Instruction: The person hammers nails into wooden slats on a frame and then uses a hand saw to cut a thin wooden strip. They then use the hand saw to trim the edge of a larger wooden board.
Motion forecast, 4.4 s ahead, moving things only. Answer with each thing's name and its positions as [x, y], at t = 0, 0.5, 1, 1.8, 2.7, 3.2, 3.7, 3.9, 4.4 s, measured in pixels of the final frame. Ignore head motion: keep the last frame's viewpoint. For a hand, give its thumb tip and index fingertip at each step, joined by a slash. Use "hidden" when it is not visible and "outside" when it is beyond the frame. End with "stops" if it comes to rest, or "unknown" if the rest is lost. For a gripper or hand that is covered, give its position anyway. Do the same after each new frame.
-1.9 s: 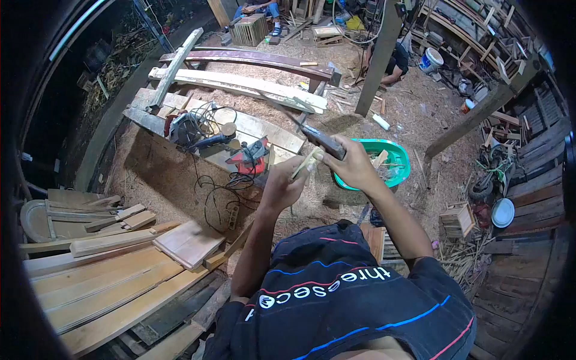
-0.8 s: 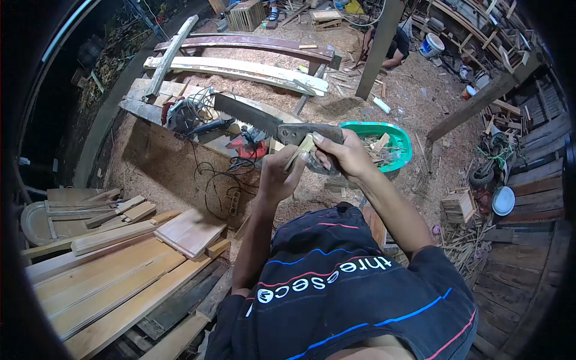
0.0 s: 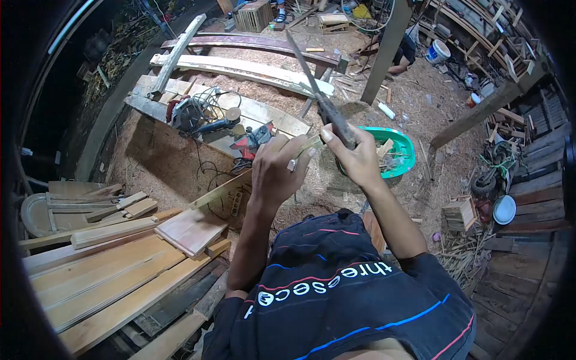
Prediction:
hand saw: [320, 97] [304, 101] [314, 99] [319, 123] [332, 147] [318, 133] [320, 135] [313, 129] [321, 138]
thin wooden strip: [250, 175] [256, 182] [258, 186] [273, 196] [283, 154] [285, 144] stops
left hand: [309, 152]/[304, 140] [313, 157]/[310, 149] [315, 155]/[312, 147] [321, 158]/[317, 164] [307, 135]/[299, 127] [303, 129]/[301, 126] stops
right hand: [326, 134]/[326, 138] [324, 137]/[324, 146] [324, 145]/[324, 137] [334, 146]/[331, 155] [344, 157]/[345, 168] [330, 138]/[333, 146] [331, 139]/[334, 147] [324, 134]/[328, 141] [334, 144]/[337, 150]

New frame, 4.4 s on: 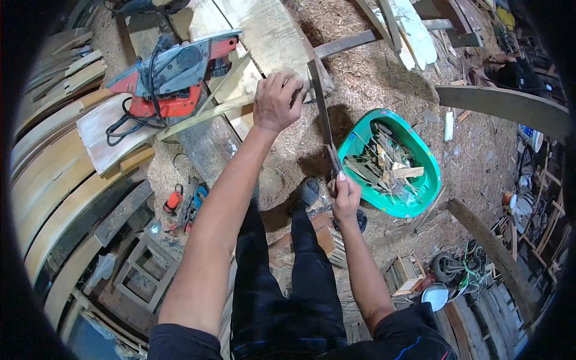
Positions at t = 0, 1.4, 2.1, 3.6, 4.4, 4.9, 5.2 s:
hand saw: [328, 137] [321, 113] [324, 110] [326, 112] [318, 100] [317, 100] [318, 104]
right hand: [339, 175]/[333, 190] [331, 150]/[329, 165] [335, 149]/[331, 163] [340, 151]/[335, 169] [329, 134]/[328, 153] [330, 134]/[327, 154] [327, 141]/[325, 158]

